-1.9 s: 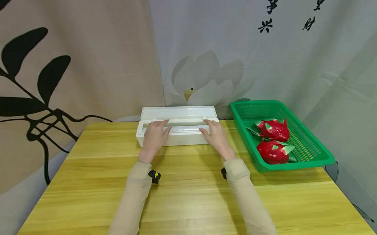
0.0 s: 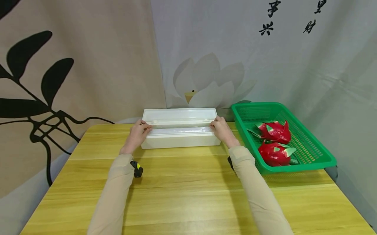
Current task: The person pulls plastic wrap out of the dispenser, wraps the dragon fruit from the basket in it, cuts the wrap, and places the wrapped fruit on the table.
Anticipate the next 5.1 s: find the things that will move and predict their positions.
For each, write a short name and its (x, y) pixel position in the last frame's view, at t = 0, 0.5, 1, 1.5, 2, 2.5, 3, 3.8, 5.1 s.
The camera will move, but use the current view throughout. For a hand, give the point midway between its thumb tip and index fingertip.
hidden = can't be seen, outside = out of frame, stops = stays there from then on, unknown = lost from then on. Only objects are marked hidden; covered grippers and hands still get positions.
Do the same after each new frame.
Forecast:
clear plastic wrap sheet: (180, 130) (180, 130) (180, 129) (180, 127) (180, 126) (180, 126) (180, 124) (180, 121) (180, 119)
left hand: (149, 128) (149, 128) (148, 126) (149, 123) (147, 121) (147, 118) (146, 116) (144, 113) (143, 107)
right hand: (206, 127) (207, 127) (207, 123) (206, 122) (206, 120) (207, 117) (206, 115) (208, 113) (210, 106)

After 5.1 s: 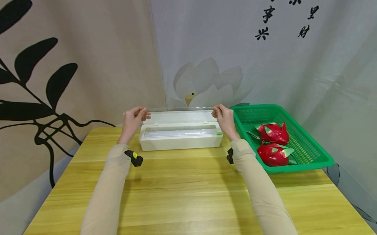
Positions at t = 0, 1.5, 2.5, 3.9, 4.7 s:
clear plastic wrap sheet: (180, 121) (180, 115) (181, 113) (181, 108) (180, 106)
left hand: (144, 109) (143, 100) (141, 95) (138, 89) (136, 84)
right hand: (209, 108) (212, 101) (213, 96) (214, 88) (215, 84)

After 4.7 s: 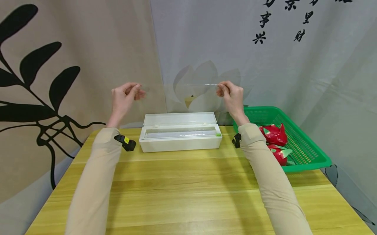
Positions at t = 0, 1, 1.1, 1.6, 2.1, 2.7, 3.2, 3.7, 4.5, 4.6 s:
clear plastic wrap sheet: (180, 107) (180, 105) (180, 105) (180, 102) (179, 101) (179, 99) (179, 97) (179, 95) (179, 113) (179, 119)
left hand: (138, 86) (135, 80) (135, 80) (132, 77) (131, 73) (128, 68) (126, 65) (124, 64) (113, 102) (113, 112)
right hand: (214, 86) (216, 80) (217, 80) (217, 76) (218, 73) (220, 68) (220, 65) (222, 63) (231, 96) (232, 106)

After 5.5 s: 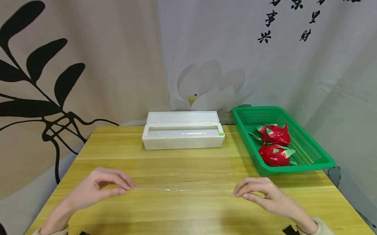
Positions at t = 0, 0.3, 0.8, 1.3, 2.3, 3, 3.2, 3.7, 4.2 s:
clear plastic wrap sheet: (184, 163) (184, 172) (184, 177) (185, 179) stops
left hand: (124, 191) (129, 209) (139, 218) (145, 219) (148, 214) (152, 214) stops
right hand: (236, 196) (232, 207) (227, 214) (230, 217) (238, 224) (251, 209) (259, 176) (265, 154) (264, 158)

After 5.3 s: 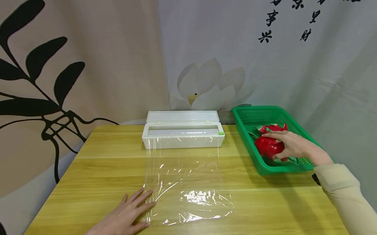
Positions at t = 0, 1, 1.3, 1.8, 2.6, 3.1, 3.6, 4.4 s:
red dragon fruit: (273, 147) (264, 135) (254, 137) (232, 145) (198, 164) (182, 176) (179, 180) (180, 180)
right hand: (264, 147) (256, 136) (246, 138) (224, 146) (190, 164) (174, 176) (168, 182) (183, 182)

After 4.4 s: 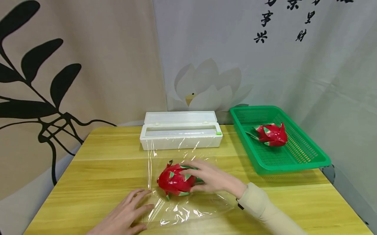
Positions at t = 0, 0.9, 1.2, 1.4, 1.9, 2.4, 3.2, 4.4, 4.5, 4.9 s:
clear plastic wrap sheet: (183, 180) (182, 178) (183, 178) (183, 178) (182, 173) (182, 169) (182, 167) (181, 160) (181, 159) (181, 157)
red dragon fruit: (179, 180) (180, 180) (180, 180) (180, 180) (180, 180) (180, 180) (181, 179) (180, 166) (180, 165) (181, 162)
left hand: (149, 216) (146, 228) (145, 225) (146, 221) (148, 206) (150, 185) (159, 179) (166, 169) (166, 168) (168, 162)
right hand: (181, 183) (224, 212) (224, 209) (222, 206) (215, 182) (206, 166) (195, 168) (185, 166) (185, 165) (187, 162)

